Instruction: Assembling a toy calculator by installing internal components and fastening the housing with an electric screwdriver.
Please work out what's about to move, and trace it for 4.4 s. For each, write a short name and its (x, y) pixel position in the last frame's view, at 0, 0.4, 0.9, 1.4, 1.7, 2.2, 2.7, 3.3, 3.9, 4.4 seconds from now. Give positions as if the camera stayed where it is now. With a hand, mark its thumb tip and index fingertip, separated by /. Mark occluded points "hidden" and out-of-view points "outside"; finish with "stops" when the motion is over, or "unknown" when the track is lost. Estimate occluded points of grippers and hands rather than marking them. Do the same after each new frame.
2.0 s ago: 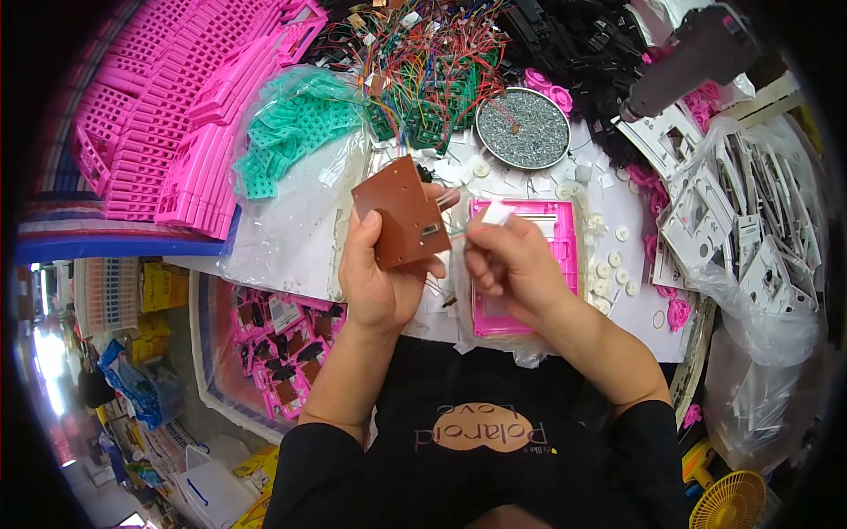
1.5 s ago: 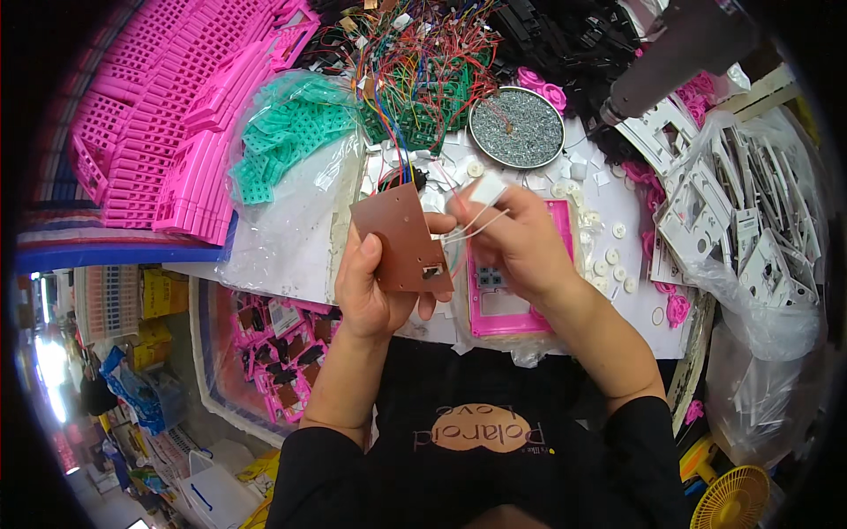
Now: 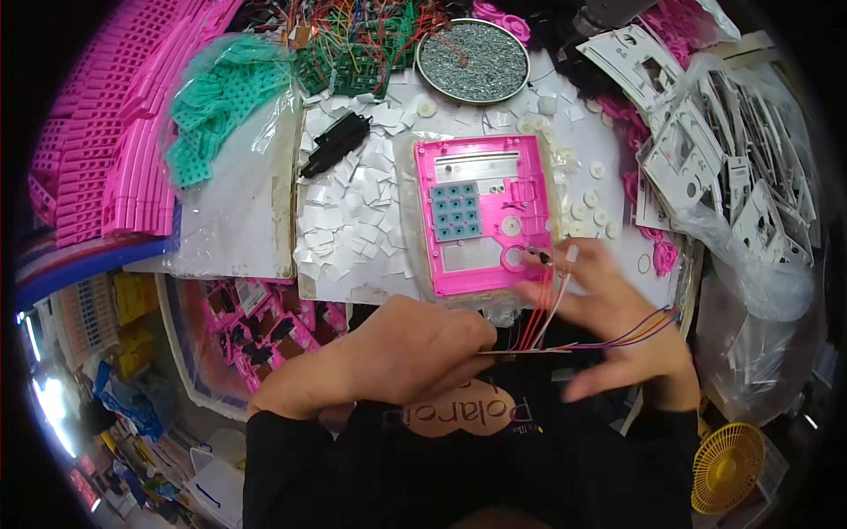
brown circuit board with wires: (519, 352) (480, 227) (466, 212) stops
dark gray electric screwdriver: (611, 12) (611, 12) (611, 12) (611, 12) (611, 12) (611, 12) (611, 12) (611, 12) (648, 181) (638, 222)
left hand: (473, 362)/(483, 340) (446, 338)/(438, 254) (441, 355)/(448, 269) (453, 296)/(458, 239) (455, 293)/(460, 237) (460, 76)/(451, 70) (472, 81)/(458, 82) (458, 245)/(459, 239) (460, 249)/(457, 244) (465, 254)/(457, 248)
right hand: (561, 386)/(538, 291) (501, 208)/(478, 194) (480, 186)/(468, 171) (502, 180)/(484, 130) (477, 292)/(470, 225) (468, 287)/(472, 231) (467, 292)/(468, 226) (640, 132)/(652, 93) (555, 201)/(542, 123) (512, 250)/(530, 196)

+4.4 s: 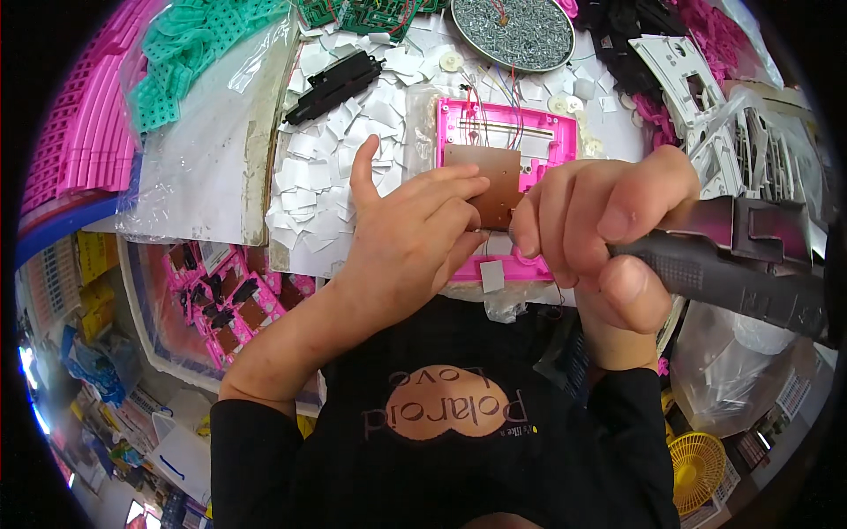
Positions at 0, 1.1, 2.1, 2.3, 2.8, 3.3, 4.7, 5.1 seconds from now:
dark gray electric screwdriver: (708, 262) (694, 273) (722, 252) (722, 223) (693, 188) (728, 259) (738, 277) (718, 261)
left hand: (471, 236)/(464, 230) (465, 233)/(463, 226) (455, 221)/(454, 218) (458, 223)/(454, 220) (465, 219)/(463, 209) (483, 217)/(484, 204) (487, 196)/(488, 187) (461, 213)/(453, 203)
right hand: (607, 284)/(620, 208) (580, 296)/(600, 214) (671, 259)/(678, 198) (664, 207)/(671, 147) (522, 149)/(568, 138) (674, 277)/(658, 190) (702, 319)/(703, 241) (626, 281)/(617, 192)

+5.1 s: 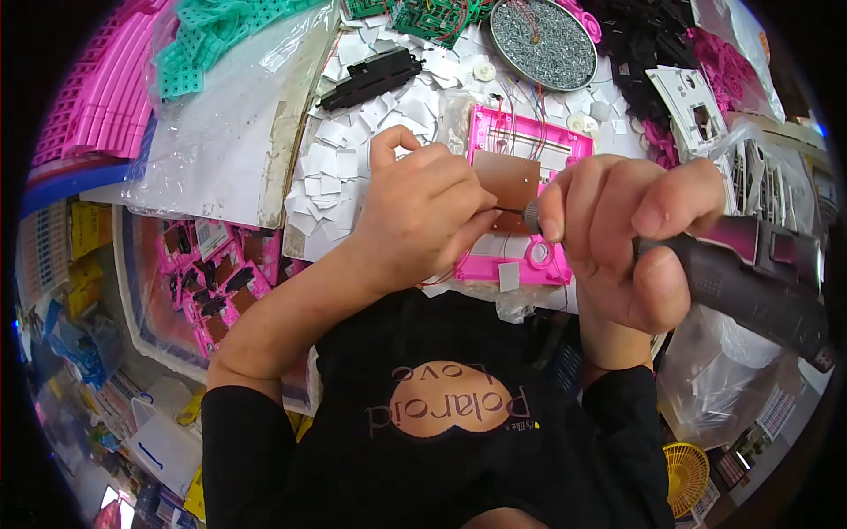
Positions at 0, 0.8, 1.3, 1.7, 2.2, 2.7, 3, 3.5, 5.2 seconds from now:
dark gray electric screwdriver: (715, 271) (705, 145) (731, 88) stops
left hand: (483, 215)/(479, 204) (496, 288)/(504, 266) (471, 234)/(476, 231) (477, 245)/(475, 232) (479, 243)/(480, 231) (480, 237)/(486, 228) (471, 239)/(475, 230) (496, 243)/(496, 241) (426, 274)/(422, 266)
right hand: (660, 270)/(651, 204) (594, 134)/(598, 56) (500, 229)/(505, 222) (501, 233)/(509, 231) (511, 240)/(515, 235) (514, 235)/(515, 229) (515, 235)/(517, 227) (514, 250)/(524, 233) (499, 273)/(485, 234)

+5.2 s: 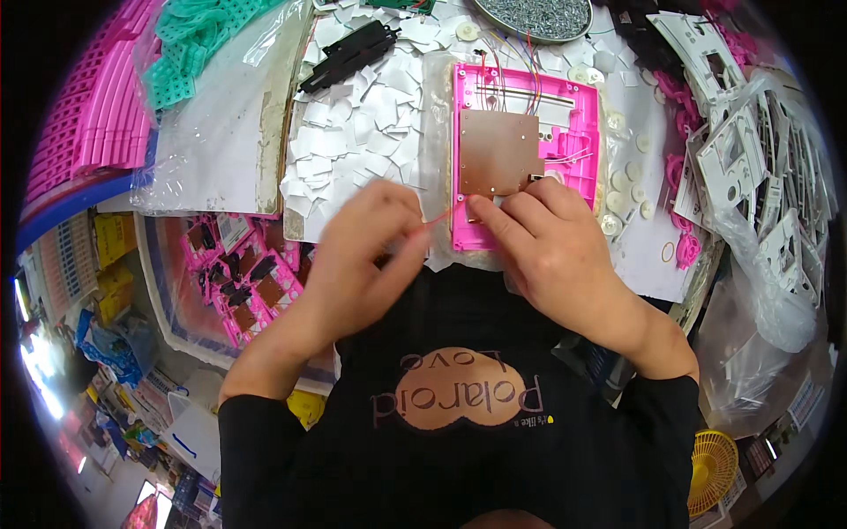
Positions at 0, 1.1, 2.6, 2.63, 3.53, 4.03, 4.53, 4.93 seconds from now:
left hand: (424, 247)/(417, 238) (525, 235)/(544, 224) (523, 288)/(561, 246) (521, 290)/(561, 247) (507, 184)/(514, 161) (503, 75)/(494, 64) (510, 132)/(523, 115) (513, 99)/(513, 90)
right hand: (505, 242)/(484, 200) (568, 252)/(562, 229) (568, 254)/(574, 243) (569, 254)/(573, 243) (520, 103)/(529, 100) (531, 147)/(513, 130) (513, 66)/(500, 48) (548, 124)/(545, 111)

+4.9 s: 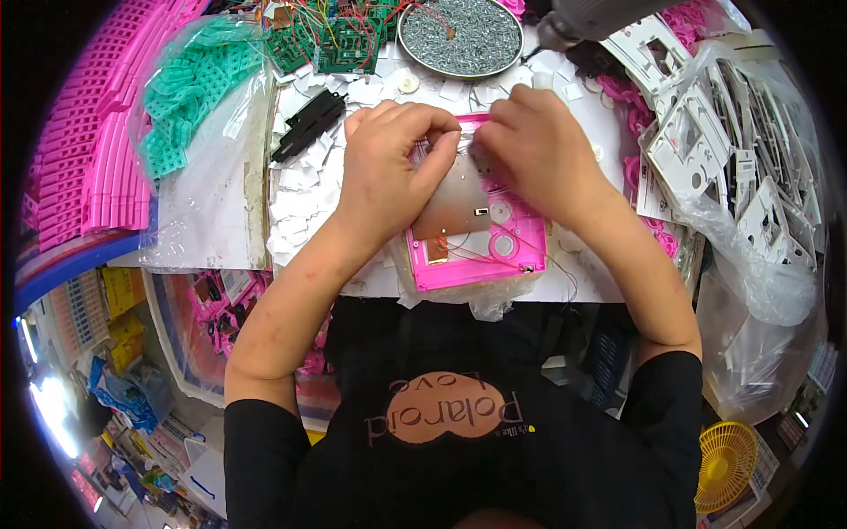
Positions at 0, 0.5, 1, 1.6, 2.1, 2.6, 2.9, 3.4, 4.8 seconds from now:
left hand: (453, 142)/(451, 135) (477, 164)/(478, 155) (476, 148)/(464, 139) (481, 153)/(479, 142) (471, 151)/(472, 146) (385, 90)/(379, 74) (190, 96)/(172, 92) (254, 50)/(242, 52) (422, 166)/(424, 155)
right hand: (492, 158)/(488, 146) (517, 204)/(515, 197) (510, 179)/(515, 173) (503, 192)/(502, 177) (503, 193)/(491, 169) (512, 209)/(491, 164) (512, 207)/(491, 162) (518, 218)/(507, 184) (502, 1)/outside

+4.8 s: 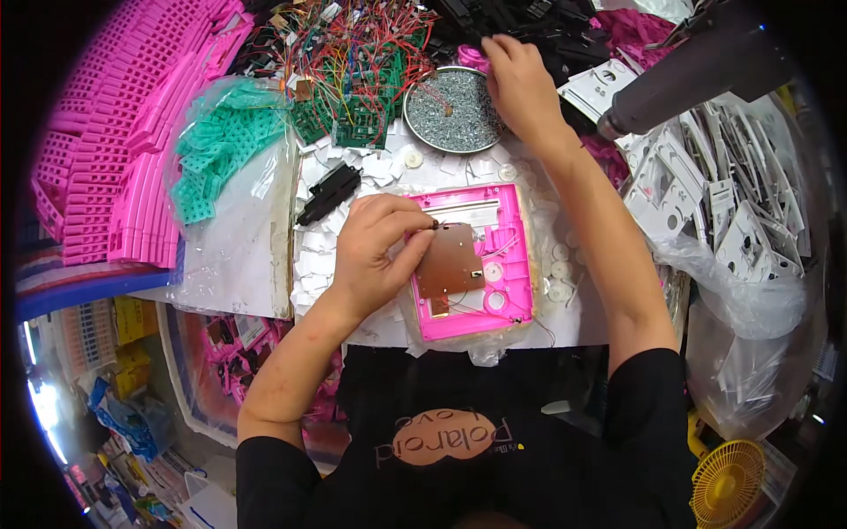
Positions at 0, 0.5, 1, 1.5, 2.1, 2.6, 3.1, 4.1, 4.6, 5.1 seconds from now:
dark gray electric screwdriver: (695, 73) (695, 73) (695, 73) (695, 73) (695, 73) (695, 73) (695, 73) (695, 73) (649, 67) (590, 67)
left hand: (425, 234)/(427, 225) (425, 239)/(424, 233) (416, 240)/(414, 234) (436, 246)/(437, 237) (433, 285)/(444, 247) (457, 241)/(445, 232) (454, 240)/(445, 233) (454, 200)/(441, 193) (462, 131)/(454, 129) (480, 112)/(466, 112)
right hand: (492, 72)/(483, 42) (602, 97)/(614, 73) (483, 284)/(468, 233) (511, 272)/(492, 237) (499, 275)/(478, 248) (498, 278)/(491, 253) (492, 277)/(484, 247) (554, 220)/(544, 172) unknown

